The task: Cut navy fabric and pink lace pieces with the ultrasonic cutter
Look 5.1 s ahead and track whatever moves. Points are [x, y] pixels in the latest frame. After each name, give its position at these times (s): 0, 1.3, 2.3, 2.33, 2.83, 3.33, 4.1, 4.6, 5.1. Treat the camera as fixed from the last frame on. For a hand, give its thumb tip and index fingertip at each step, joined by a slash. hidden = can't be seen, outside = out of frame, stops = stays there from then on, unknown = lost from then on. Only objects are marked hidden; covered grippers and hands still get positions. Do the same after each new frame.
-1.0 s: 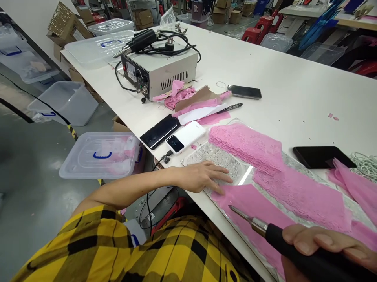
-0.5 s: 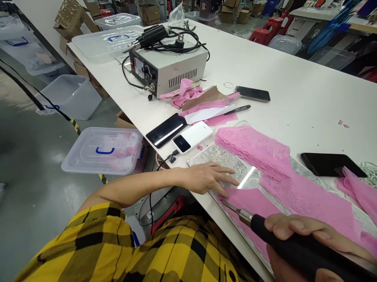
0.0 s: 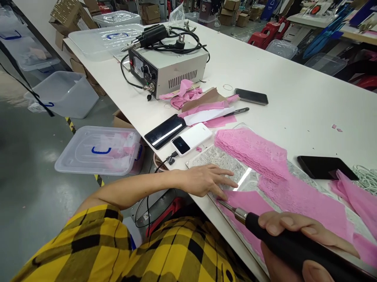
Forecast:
black handheld ultrasonic cutter: hidden [300, 230] outside outside outside outside outside outside outside
left hand: [211, 187]/[224, 204] [209, 188]/[219, 199] [262, 226]/[271, 229] [266, 231]/[276, 234] [286, 275]/[301, 271] [292, 280]/[303, 271] [292, 278]/[301, 272] [286, 276]/[300, 271] [291, 276]/[299, 270]

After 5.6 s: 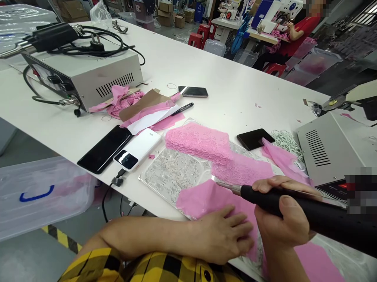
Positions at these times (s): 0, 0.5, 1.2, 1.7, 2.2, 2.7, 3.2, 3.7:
black handheld ultrasonic cutter: [292, 209] [279, 199] [265, 202] [251, 203] [240, 205] outside outside outside
left hand: [243, 251]/[249, 240] [242, 250]/[248, 241] [243, 250]/[247, 244] [242, 251]/[245, 250] [238, 248]/[231, 253] [244, 248]/[253, 237] [250, 261]/[261, 251] [254, 270]/[263, 258]
right hand: [279, 197]/[285, 189] [268, 192]/[272, 185] [261, 195]/[267, 189] [249, 196]/[252, 191] [238, 199]/[240, 191] outside outside outside

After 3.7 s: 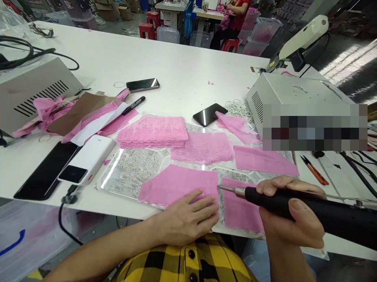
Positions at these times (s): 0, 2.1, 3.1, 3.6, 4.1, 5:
black handheld ultrasonic cutter: [297, 206] hidden [156, 197] [154, 197] [339, 200] [309, 194]
left hand: [213, 230]/[220, 217] [130, 220]/[132, 209] [132, 218]/[133, 206] [131, 217]/[135, 205] [198, 209]/[207, 206] [253, 228]/[251, 205]

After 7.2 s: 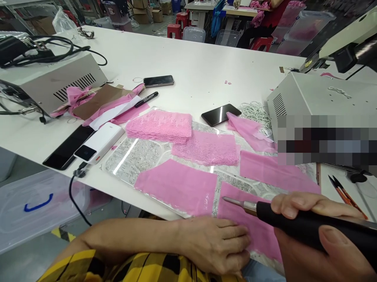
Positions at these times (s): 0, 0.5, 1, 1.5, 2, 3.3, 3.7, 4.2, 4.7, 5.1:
black handheld ultrasonic cutter: [303, 227] [301, 230] [307, 251] outside outside outside outside outside outside outside
left hand: outside/[246, 252] outside/[244, 258] outside/[244, 259] [227, 214]/[233, 200] [227, 213]/[234, 197] [227, 210]/[234, 197] [226, 209]/[235, 196] stops
right hand: [317, 225]/[315, 214] [317, 235]/[311, 223] [316, 250]/[312, 240] outside outside outside outside outside outside outside

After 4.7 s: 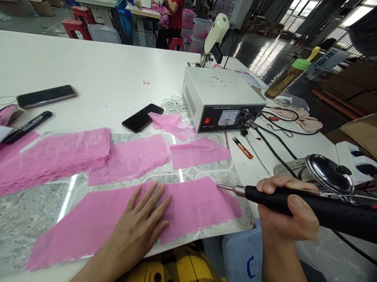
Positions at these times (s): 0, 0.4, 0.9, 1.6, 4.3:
black handheld ultrasonic cutter: [297, 204] [301, 206] [315, 218] [340, 233] hidden
pink fabric panel with lace backing: [198, 207] [198, 207] [198, 207] [198, 207] [130, 218]
left hand: [165, 217]/[172, 197] [165, 217]/[172, 197] [164, 216]/[173, 196] [165, 218]/[173, 195] [84, 210]/[86, 215]
right hand: [289, 199]/[289, 191] [284, 197]/[286, 189] [309, 213]/[309, 205] [332, 225]/[329, 215] [188, 246]/[189, 231]

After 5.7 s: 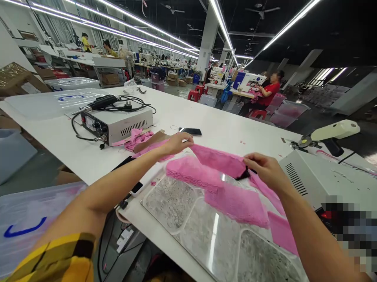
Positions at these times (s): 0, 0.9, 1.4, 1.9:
pink fabric panel with lace backing: [218, 159] [197, 166] stops
thin pink lace piece: [237, 204] [234, 199] [231, 200] [223, 216]
left hand: [192, 144]/[192, 147] [214, 196]/[213, 202] [215, 190]/[213, 196] [193, 209]/[193, 217]
right hand: [242, 158]/[243, 163] [251, 212]/[249, 210] [242, 213]/[245, 206] [253, 248]/[238, 240]

